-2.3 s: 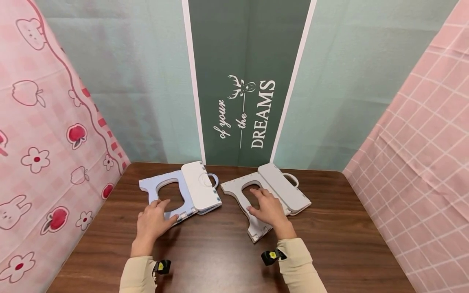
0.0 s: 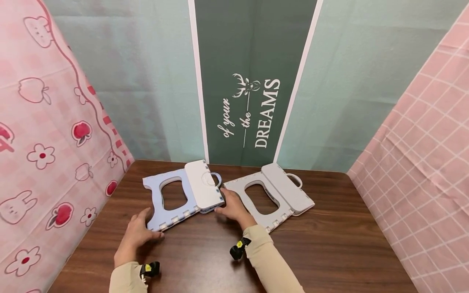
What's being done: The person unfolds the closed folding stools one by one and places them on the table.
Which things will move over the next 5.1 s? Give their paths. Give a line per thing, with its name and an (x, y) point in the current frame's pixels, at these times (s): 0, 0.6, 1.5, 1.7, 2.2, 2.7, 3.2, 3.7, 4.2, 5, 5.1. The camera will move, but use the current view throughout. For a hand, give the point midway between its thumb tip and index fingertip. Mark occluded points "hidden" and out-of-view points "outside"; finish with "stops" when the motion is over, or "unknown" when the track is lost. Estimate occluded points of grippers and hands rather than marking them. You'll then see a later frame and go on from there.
right hand: (222, 200) (222, 202) (220, 201) (220, 200) (219, 201) (217, 202) (214, 203) (214, 200) (212, 199) (208, 198) (208, 198)

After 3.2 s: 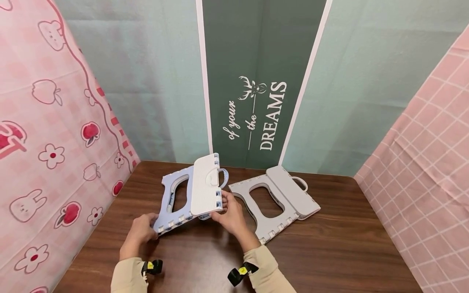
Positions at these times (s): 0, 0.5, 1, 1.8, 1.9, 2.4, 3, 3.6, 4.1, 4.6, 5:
blue and white folding stool: (193, 191) (193, 190) (193, 189) (195, 187) (196, 187) (197, 186) (200, 184) (201, 182) (201, 180) stops
left hand: (158, 229) (160, 229) (163, 227) (169, 226) (170, 225) (173, 224) (178, 223) (183, 223) (187, 222) stops
right hand: (219, 204) (219, 202) (217, 201) (214, 200) (213, 200) (213, 197) (210, 193) (209, 190) (206, 187) (202, 184) (197, 183)

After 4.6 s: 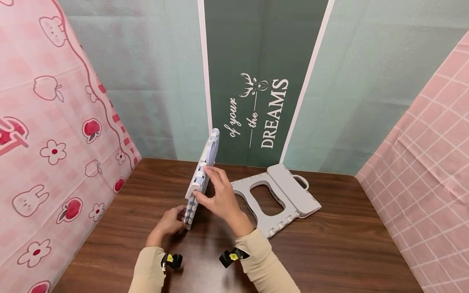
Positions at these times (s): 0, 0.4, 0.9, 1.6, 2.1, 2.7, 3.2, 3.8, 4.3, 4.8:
blue and white folding stool: (201, 177) (199, 176) (195, 174) (191, 174) stops
left hand: (189, 219) (188, 220) (189, 220) (188, 221) (188, 221) (185, 216) (186, 209) stops
right hand: (202, 181) (197, 180) (191, 178) (183, 177) (181, 177) (182, 177) (182, 177) (184, 178) (192, 189) (193, 196)

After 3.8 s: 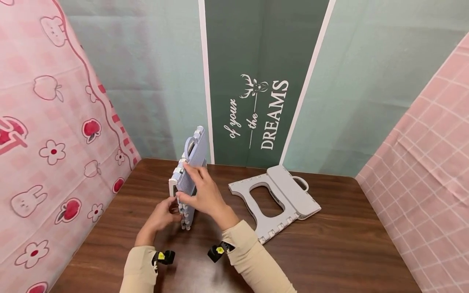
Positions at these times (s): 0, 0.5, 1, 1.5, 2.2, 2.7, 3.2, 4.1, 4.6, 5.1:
left hand: (185, 210) (185, 212) (185, 211) (185, 212) (186, 214) (183, 213) (176, 211) (172, 209) stops
right hand: (183, 179) (191, 190) (192, 197) (188, 205) (189, 207) (194, 208) (197, 207) (202, 208) (204, 208) (207, 208)

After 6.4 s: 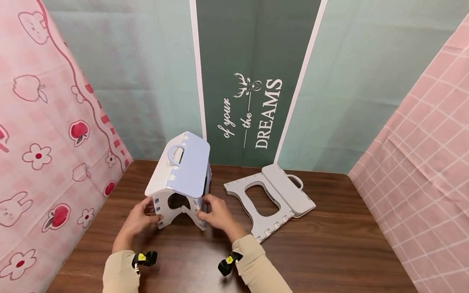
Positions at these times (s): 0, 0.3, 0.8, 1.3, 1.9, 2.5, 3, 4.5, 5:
left hand: (163, 210) (163, 208) (156, 207) (148, 202) (153, 194) (166, 186) (171, 183) stops
right hand: (201, 209) (203, 206) (210, 198) (212, 193) (207, 187) (193, 185) (187, 185) stops

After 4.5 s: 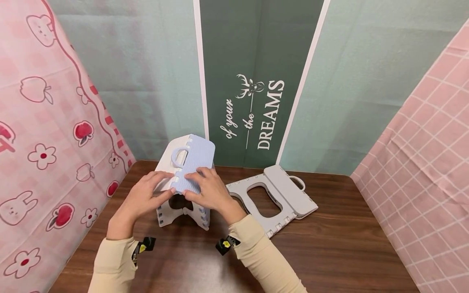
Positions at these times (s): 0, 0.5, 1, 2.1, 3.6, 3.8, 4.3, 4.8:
left hand: (176, 185) (175, 186) (177, 186) (202, 190) (244, 201) (246, 204) (252, 209) (256, 215)
right hand: (188, 186) (188, 186) (189, 185) (218, 189) (253, 190) (258, 192) (268, 196) (275, 199)

